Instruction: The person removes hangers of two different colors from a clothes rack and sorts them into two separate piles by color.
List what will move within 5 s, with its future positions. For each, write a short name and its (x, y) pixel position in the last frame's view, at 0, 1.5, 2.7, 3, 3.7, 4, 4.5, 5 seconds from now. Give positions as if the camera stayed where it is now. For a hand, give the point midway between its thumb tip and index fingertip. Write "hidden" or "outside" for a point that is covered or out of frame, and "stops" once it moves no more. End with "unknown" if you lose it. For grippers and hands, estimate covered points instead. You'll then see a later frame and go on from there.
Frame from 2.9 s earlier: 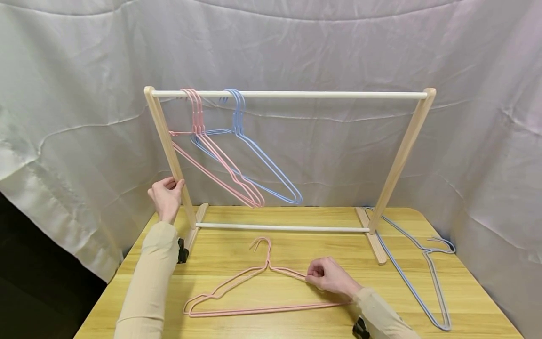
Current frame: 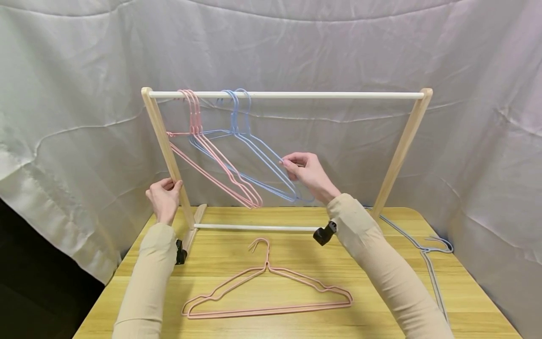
blue wire hanger: (255, 159) (279, 155) (313, 182) (330, 190) (369, 199) (395, 199) (421, 202) (442, 208)
right hand: (283, 164) (309, 171) (346, 208) (362, 215) (399, 233) (418, 239) (434, 247) (449, 253)

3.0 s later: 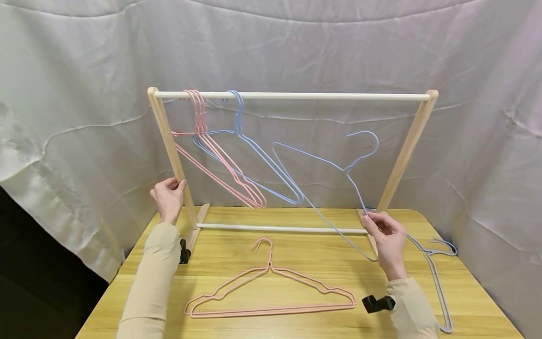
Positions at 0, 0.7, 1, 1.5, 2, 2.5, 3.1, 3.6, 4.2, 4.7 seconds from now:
blue wire hanger: (334, 191) (373, 201) (399, 201) (426, 204) (447, 210) (452, 224) (427, 242) (419, 253) (418, 259) (418, 261)
right hand: (366, 216) (404, 235) (422, 241) (439, 249) (454, 256) (463, 263) (447, 272) (444, 277) (448, 275) (392, 212)

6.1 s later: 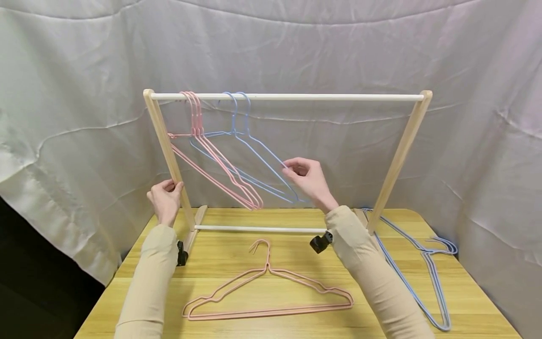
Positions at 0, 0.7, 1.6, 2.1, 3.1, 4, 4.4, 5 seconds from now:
blue wire hanger: (252, 160) (262, 158) (275, 156) (295, 169) (350, 187) (409, 195) (431, 197) (452, 203)
right hand: (284, 169) (295, 169) (310, 175) (328, 192) (380, 223) (428, 241) (442, 247) (455, 253)

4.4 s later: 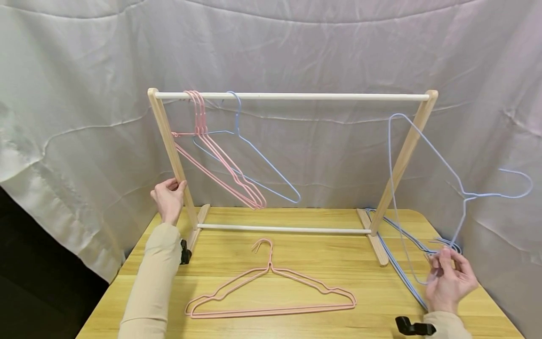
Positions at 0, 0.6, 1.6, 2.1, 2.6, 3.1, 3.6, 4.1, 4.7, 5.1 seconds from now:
blue wire hanger: (436, 198) (457, 204) (429, 241) (420, 251) (420, 256) (419, 261) stops
right hand: (446, 248) (460, 254) (453, 272) (448, 277) (449, 280) unknown

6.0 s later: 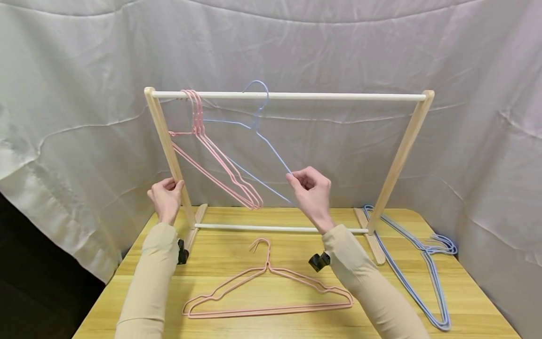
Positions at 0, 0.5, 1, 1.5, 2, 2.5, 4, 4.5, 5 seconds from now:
blue wire hanger: (253, 157) (272, 170) (295, 181) (318, 186) (348, 189) (381, 188) (462, 200) (460, 215) (433, 236)
right hand: (290, 178) (309, 193) (332, 209) (355, 219) (384, 229) (411, 235) (465, 253) (469, 262) (457, 270)

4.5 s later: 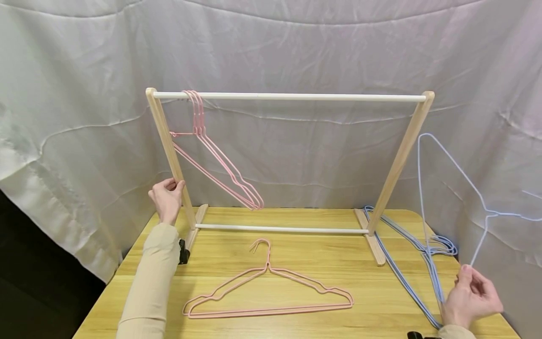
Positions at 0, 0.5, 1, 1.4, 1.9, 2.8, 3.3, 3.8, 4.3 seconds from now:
blue wire hanger: (460, 216) (433, 237) (419, 247) (415, 252) (416, 255) (415, 260) stops
right hand: (469, 263) (457, 271) (446, 275) (446, 277) (445, 280) (345, 201) (245, 174) (238, 169) (241, 165)

